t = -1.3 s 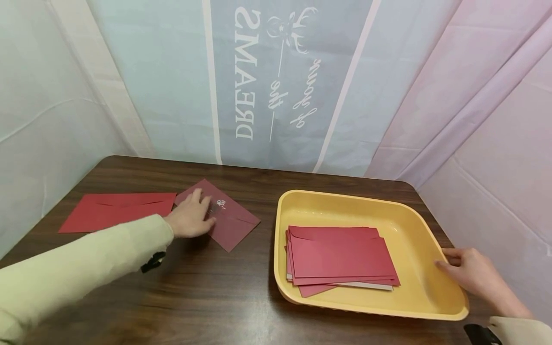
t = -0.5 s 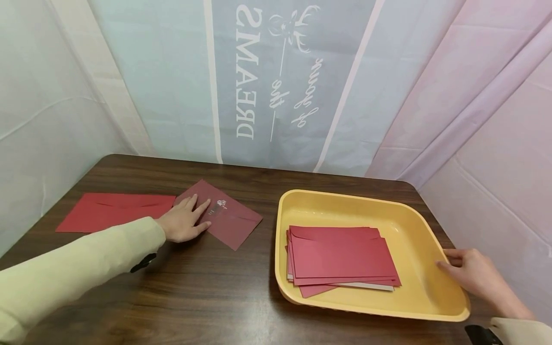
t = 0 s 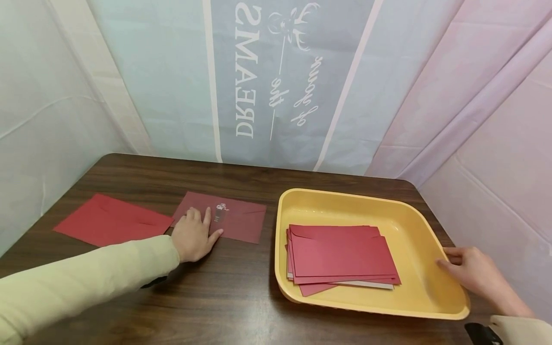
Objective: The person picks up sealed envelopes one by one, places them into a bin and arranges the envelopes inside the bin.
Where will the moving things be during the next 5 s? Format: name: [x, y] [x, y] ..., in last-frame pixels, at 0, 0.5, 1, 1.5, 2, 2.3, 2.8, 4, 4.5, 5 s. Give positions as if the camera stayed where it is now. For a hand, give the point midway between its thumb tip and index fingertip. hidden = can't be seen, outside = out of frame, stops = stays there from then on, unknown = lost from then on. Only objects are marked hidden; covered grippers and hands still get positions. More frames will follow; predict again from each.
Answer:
maroon envelope with flower emblem: [219, 217] [224, 221] [225, 222] [224, 222] [225, 222] [225, 221] [225, 221] [230, 216] [224, 207] hidden
left hand: [216, 223] [220, 231] [205, 217] [200, 220] [201, 219] [200, 219] [200, 215] [182, 195] [173, 187] unknown

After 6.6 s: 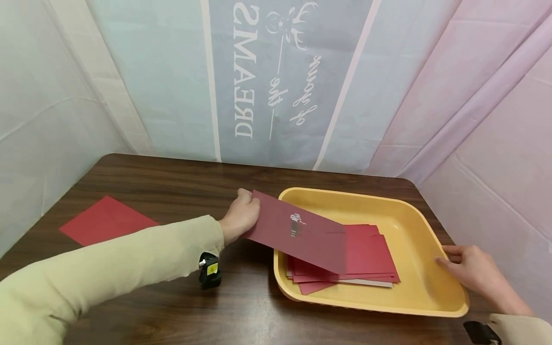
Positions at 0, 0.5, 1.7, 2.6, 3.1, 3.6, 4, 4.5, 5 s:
maroon envelope with flower emblem: [296, 230] [322, 235] [337, 246] [338, 251] stops
left hand: [256, 195] [287, 204] [304, 233] [306, 242] [307, 233] [300, 218] [273, 215] [229, 212] [194, 214]

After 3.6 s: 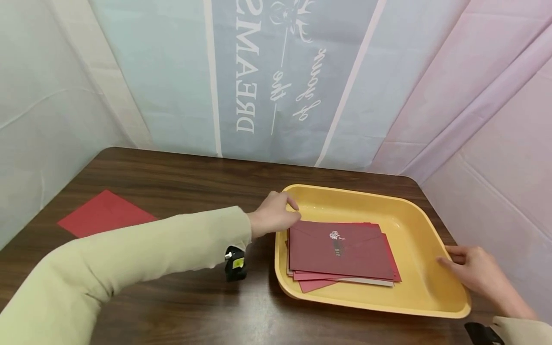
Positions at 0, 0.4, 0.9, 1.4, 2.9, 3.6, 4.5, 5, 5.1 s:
plain red envelope: [114, 221] [114, 221] [114, 221] [114, 221] [115, 227] [117, 227] [133, 226] [150, 225] [154, 225]
left hand: [302, 216] [275, 212] [230, 209] [194, 210] [95, 217] [94, 221] [112, 225] [134, 225] [137, 225]

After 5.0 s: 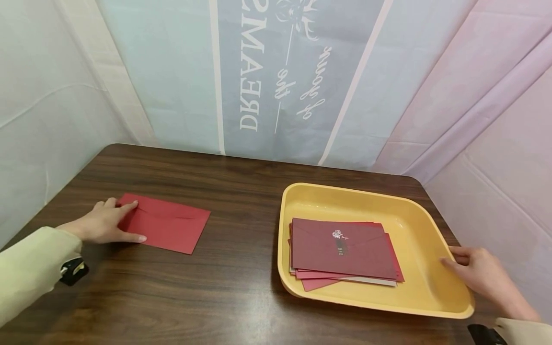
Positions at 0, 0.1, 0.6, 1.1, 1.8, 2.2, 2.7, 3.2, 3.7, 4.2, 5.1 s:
plain red envelope: [156, 222] [160, 222] [170, 222] [181, 221] [197, 224] [202, 225] [208, 225] stops
left hand: [138, 222] [141, 222] [151, 224] [164, 225] [181, 228] [188, 229] [196, 230] [197, 231] [184, 223] [177, 224] [180, 227]

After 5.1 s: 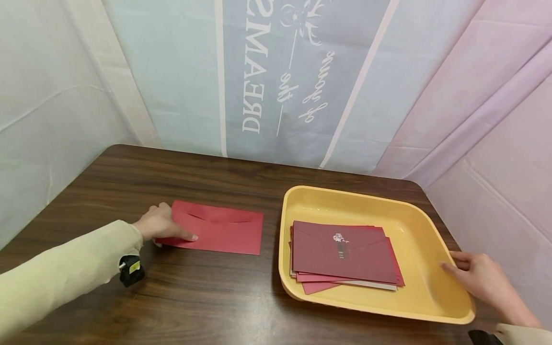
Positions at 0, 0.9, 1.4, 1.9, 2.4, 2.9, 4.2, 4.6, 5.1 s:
plain red envelope: [213, 227] [216, 220] [216, 220] [215, 207] [228, 199] [260, 207] [319, 227] [330, 235] [342, 244]
left hand: [181, 228] [179, 210] [181, 201] [177, 194] [186, 190] [217, 191] [286, 207] [304, 219] [311, 223]

